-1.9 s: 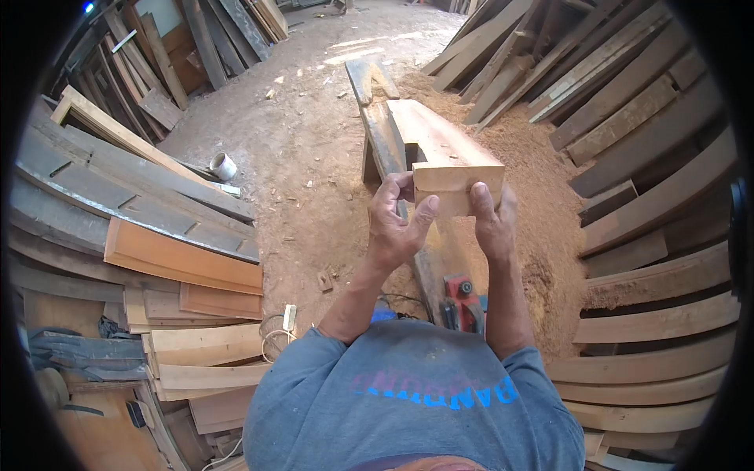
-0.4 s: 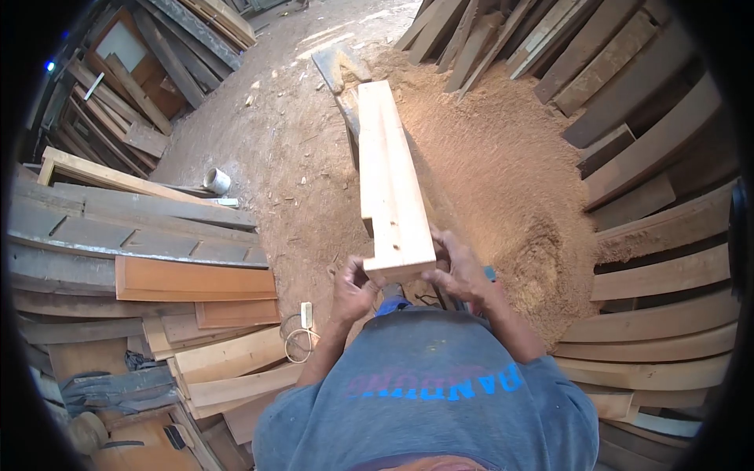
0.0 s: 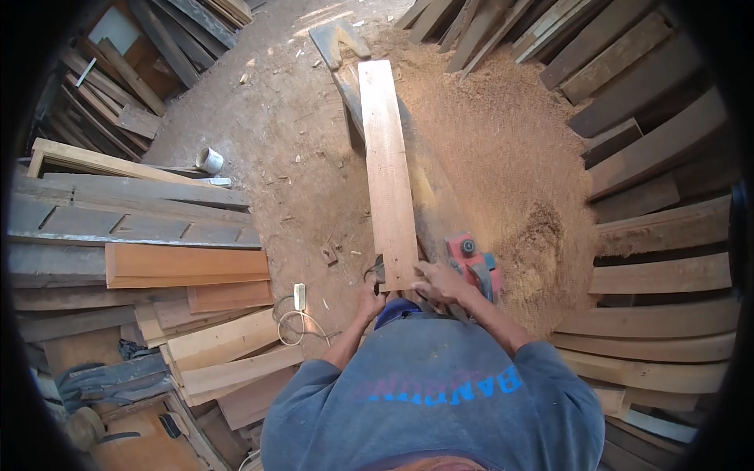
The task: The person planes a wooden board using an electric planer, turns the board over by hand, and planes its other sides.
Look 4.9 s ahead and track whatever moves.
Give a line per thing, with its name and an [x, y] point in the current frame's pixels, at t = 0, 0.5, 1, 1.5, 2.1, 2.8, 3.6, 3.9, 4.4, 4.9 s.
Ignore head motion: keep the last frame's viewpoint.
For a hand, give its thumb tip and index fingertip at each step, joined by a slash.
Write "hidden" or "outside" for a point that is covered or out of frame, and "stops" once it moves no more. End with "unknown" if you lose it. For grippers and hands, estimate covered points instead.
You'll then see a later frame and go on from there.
pale notched wooden board: [388, 174] [388, 175] [383, 177] [383, 172] [399, 156] [395, 132] [404, 169] [406, 159] [391, 130] [395, 128]
red electric planer: [475, 268] [471, 271] [470, 267] [470, 266] [469, 217] [423, 142] [412, 123] [458, 235] [419, 117] [385, 59]
black power cord with yellow tape: [488, 321] [488, 321] [488, 321] [488, 321] [478, 303] [439, 236] [439, 220] [463, 299] [434, 209] [417, 131]
left hand: [388, 288]/[382, 282] [379, 241]/[365, 239] [365, 223]/[386, 222] [369, 218]/[388, 214] [398, 194]/[402, 197] [391, 185]/[401, 192] [388, 181]/[396, 189] [383, 180]/[397, 184] [393, 182]/[398, 189] [396, 188]/[397, 194]
right hand: [416, 285]/[419, 265] [477, 284]/[489, 268] [473, 282]/[481, 269] [470, 289]/[471, 279] [473, 232]/[466, 244] [425, 165]/[428, 172] [412, 121]/[411, 128] [454, 264]/[455, 251] [415, 126]/[415, 139] [384, 43]/[386, 54]

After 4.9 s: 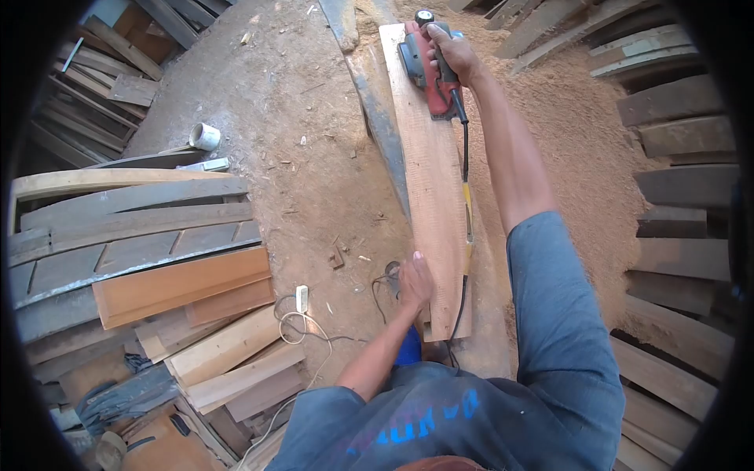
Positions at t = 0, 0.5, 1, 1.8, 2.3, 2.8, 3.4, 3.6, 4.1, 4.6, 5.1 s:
pale notched wooden board: [430, 171] [427, 174] [434, 204] [429, 173] [431, 227] [437, 215] [437, 177] [432, 166] [431, 184] [459, 266] [459, 266]
red electric planer: [431, 67] [459, 257] [454, 337] [415, 62] [464, 208] [473, 353] [441, 94] [423, 53] [459, 202] [472, 367] [459, 376]
black power cord with yellow tape: [468, 212] [455, 387] [455, 413] [459, 202] [482, 368] [470, 411] [473, 243] [464, 184] [475, 375] [462, 439] [456, 440]
left hand: [420, 256]/[421, 253] [406, 242]/[425, 240] [381, 255]/[392, 246] [417, 257]/[416, 248] [411, 244]/[420, 240] [404, 244]/[412, 240] [421, 254]/[423, 252] [419, 256]/[416, 248] [421, 247]/[422, 240] [484, 335]/[474, 319] [459, 346]/[442, 328]
right hand: [429, 28]/[428, 44] [455, 251]/[453, 259] [452, 351]/[455, 339] [406, 25]/[412, 49] [460, 185]/[458, 204] [469, 376]/[473, 360] [435, 57]/[437, 81] [417, 15]/[420, 33] [460, 188]/[455, 196] [467, 382]/[468, 358] [461, 391]/[458, 371]

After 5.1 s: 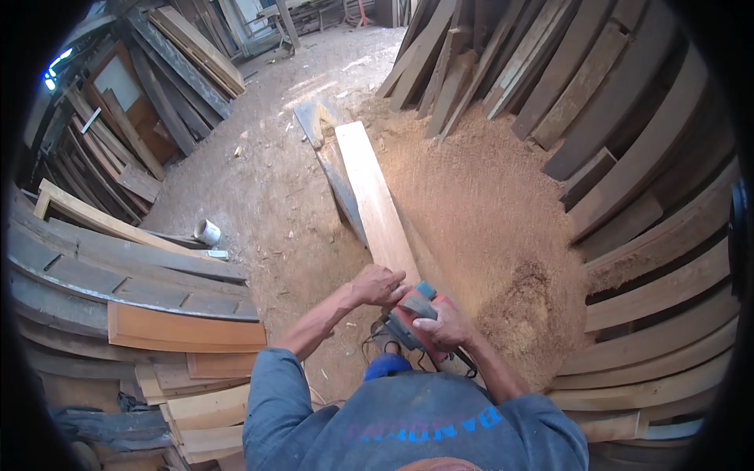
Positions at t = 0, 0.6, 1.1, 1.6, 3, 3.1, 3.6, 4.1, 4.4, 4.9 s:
pale notched wooden board: [379, 215] [379, 215] [359, 184] [371, 201] [362, 183] [360, 179] [368, 202] [385, 218] [381, 234] [373, 237]
red electric planer: [416, 318] [411, 300] [357, 158] [365, 168] [356, 138] [355, 132] [381, 188] [420, 299] [387, 211] [417, 296]
black power cord with yellow tape: [424, 359] [424, 364] [392, 240] [408, 255] [395, 211] [392, 203] [418, 272] [437, 349] [414, 305] [429, 350]
left hand: [406, 289]/[392, 283] [350, 274]/[356, 277] [374, 254]/[371, 249] [370, 252]/[377, 257] [377, 257]/[370, 255] [377, 254]/[370, 251] [373, 253]/[377, 259] [366, 249]/[376, 252] [362, 250]/[377, 252] [360, 273]/[385, 277]
right hand: [417, 321]/[414, 314] [408, 309]/[411, 311] [352, 137]/[354, 151] [357, 151]/[363, 165] [349, 115]/[355, 128] [346, 111]/[351, 123] [377, 175]/[379, 187] [422, 313]/[423, 306] [382, 196]/[382, 209] [416, 307]/[419, 315]

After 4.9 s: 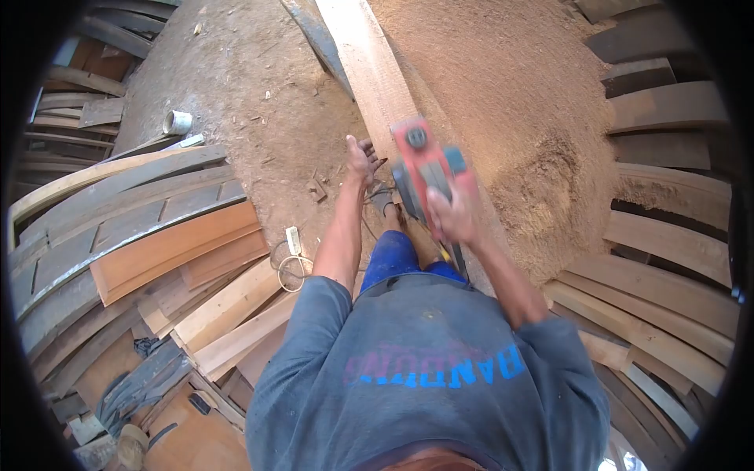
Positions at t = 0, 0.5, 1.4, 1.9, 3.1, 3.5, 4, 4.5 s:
red electric planer: [429, 174] [419, 200] [382, 123] [427, 211] [452, 188] [423, 203] [364, 93] [362, 83]
black power cord with yellow tape: [444, 252] [443, 279] [398, 214] [447, 266] [385, 271] [398, 278] [378, 198] [393, 208]
left hand: [348, 135]/[381, 137] [346, 146]/[379, 143] [348, 142]/[383, 143] [431, 230]/[442, 235] [295, 262]/[300, 268] [340, 284]/[346, 285] [343, 223]/[349, 228] [353, 141]/[375, 144]
right hand: [428, 191]/[431, 199] [417, 221]/[418, 219] [382, 113]/[382, 129] [447, 217]/[437, 219] [473, 167]/[459, 175] [430, 203]/[427, 210] [361, 73]/[364, 90] [358, 62]/[357, 70]

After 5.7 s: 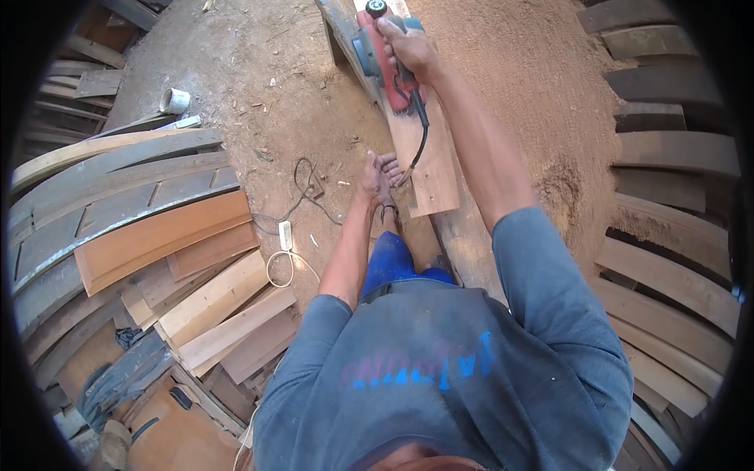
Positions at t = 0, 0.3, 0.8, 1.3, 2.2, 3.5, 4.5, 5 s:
pale notched wooden board: [406, 94] [406, 94] [406, 94] [419, 132] [401, 92] [398, 119] [417, 87] [416, 101]
red electric planer: [388, 54] [426, 161] [446, 153] [489, 204] [435, 164] [499, 259] [488, 239] [488, 239]
black power cord with yellow tape: [404, 179] [401, 205] [403, 238] [432, 258] [430, 260] [430, 265] [410, 227] [410, 227]
left hand: [369, 148]/[399, 155] [380, 179]/[396, 186] [396, 221]/[404, 232] [423, 241]/[413, 226] [399, 217]/[411, 212] [389, 229]/[373, 220] [358, 171]/[325, 134] [314, 140]/[304, 97]
right hand: [380, 26]/[385, 47] [427, 158]/[424, 173] [489, 151]/[457, 143] [506, 200]/[487, 194] [436, 164]/[435, 173] [501, 261]/[496, 263] [515, 223]/[522, 221] [542, 151]/[566, 119]

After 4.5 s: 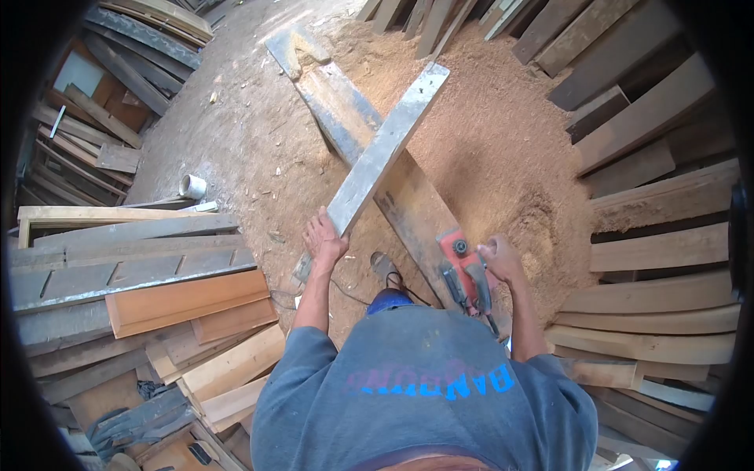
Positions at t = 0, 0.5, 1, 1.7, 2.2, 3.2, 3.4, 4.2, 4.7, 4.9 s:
pale notched wooden board: [379, 159] [381, 168] [362, 167] [370, 114] [353, 154] [339, 101] [338, 95] [352, 137] [371, 156] [371, 162]
red electric planer: [464, 273] [464, 273] [464, 273] [464, 273] [464, 273] [463, 270] [466, 271] [465, 275] [475, 252] [451, 247]
black power cord with yellow tape: [418, 299] [418, 299] [418, 299] [418, 299] [418, 299] [418, 299] [418, 299] [418, 299] [416, 314] [421, 316]
left hand: [348, 233]/[320, 206] [313, 213]/[301, 180] [312, 183]/[283, 169] [404, 163]/[376, 149] [393, 240]/[383, 220] [336, 167]/[306, 144] [352, 153]/[313, 132] [349, 196]/[364, 165] [398, 225]/[388, 223] [388, 221]/[396, 224]
right hand: [480, 248]/[489, 246] [490, 183]/[503, 148] [484, 218]/[498, 188] [461, 182]/[466, 188] [414, 216]/[403, 229] [472, 293]/[478, 275] [469, 295]/[476, 271] [468, 292]/[468, 272] [473, 266]/[473, 250] [459, 248]/[453, 249]

